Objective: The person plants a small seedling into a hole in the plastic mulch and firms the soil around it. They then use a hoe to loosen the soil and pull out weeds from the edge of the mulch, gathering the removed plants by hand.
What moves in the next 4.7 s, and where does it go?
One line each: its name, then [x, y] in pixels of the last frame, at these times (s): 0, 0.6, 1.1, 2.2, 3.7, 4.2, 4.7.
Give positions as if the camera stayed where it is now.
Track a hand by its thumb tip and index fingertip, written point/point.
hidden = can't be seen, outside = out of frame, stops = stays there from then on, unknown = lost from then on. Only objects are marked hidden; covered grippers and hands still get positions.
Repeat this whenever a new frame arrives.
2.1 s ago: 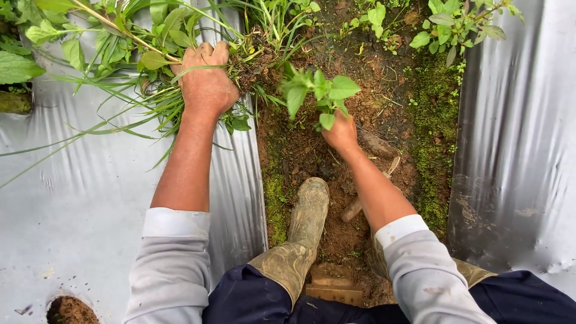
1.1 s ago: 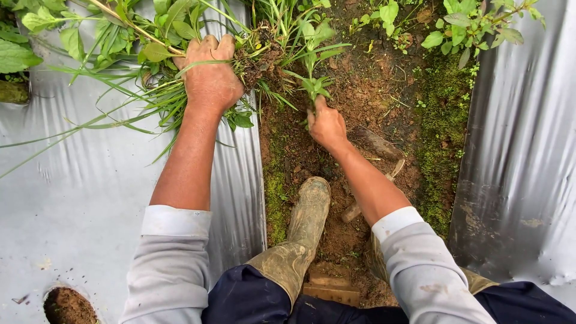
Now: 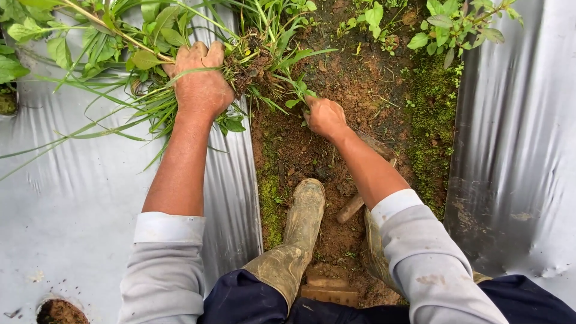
bunch of leafy weeds and grass: [167, 52] [170, 57] [172, 81] [182, 36] [350, 110] [314, 98] [312, 92]
small leafy green seedling: [299, 88] [283, 98] [270, 168] [351, 115] hidden hidden hidden
left hand: [215, 89]/[217, 51] [214, 90]/[216, 56] [211, 85]/[217, 84] [228, 86]/[239, 49] [338, 121]/[297, 101] [325, 140]/[276, 120] [328, 136]/[284, 128]
right hand: [305, 115]/[304, 97] [282, 116]/[285, 97] [284, 202]/[293, 182] [351, 168]/[353, 142] [348, 154]/[366, 155] [320, 155]/[326, 141] [314, 155]/[322, 125]

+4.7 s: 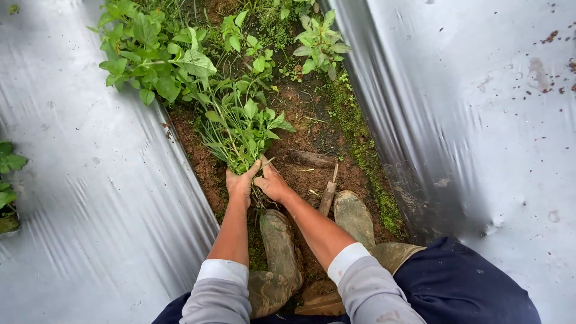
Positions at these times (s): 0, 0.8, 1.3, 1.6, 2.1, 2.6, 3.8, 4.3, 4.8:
bunch of leafy weeds and grass: [241, 131] [350, 62] outside outside outside outside outside outside hidden
left hand: [259, 162]/[229, 167] [457, 171]/[438, 154] outside outside outside outside outside outside [479, 314]/[477, 274]
right hand: [256, 182]/[258, 154] [441, 216]/[459, 160] outside outside outside outside outside outside outside

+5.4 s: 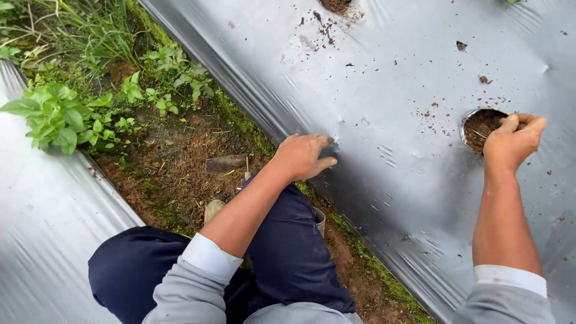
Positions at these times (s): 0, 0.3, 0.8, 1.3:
small wooden-handled hoe: [241, 167] [241, 167] [241, 167] [212, 178]
left hand: [332, 161]/[327, 138] [225, 158]/[212, 131] [107, 210]/[94, 192] [38, 258]/[33, 229]
right hand: [513, 119]/[514, 118] [358, 130]/[348, 116] [246, 191]/[262, 181] [229, 164]/[233, 166]

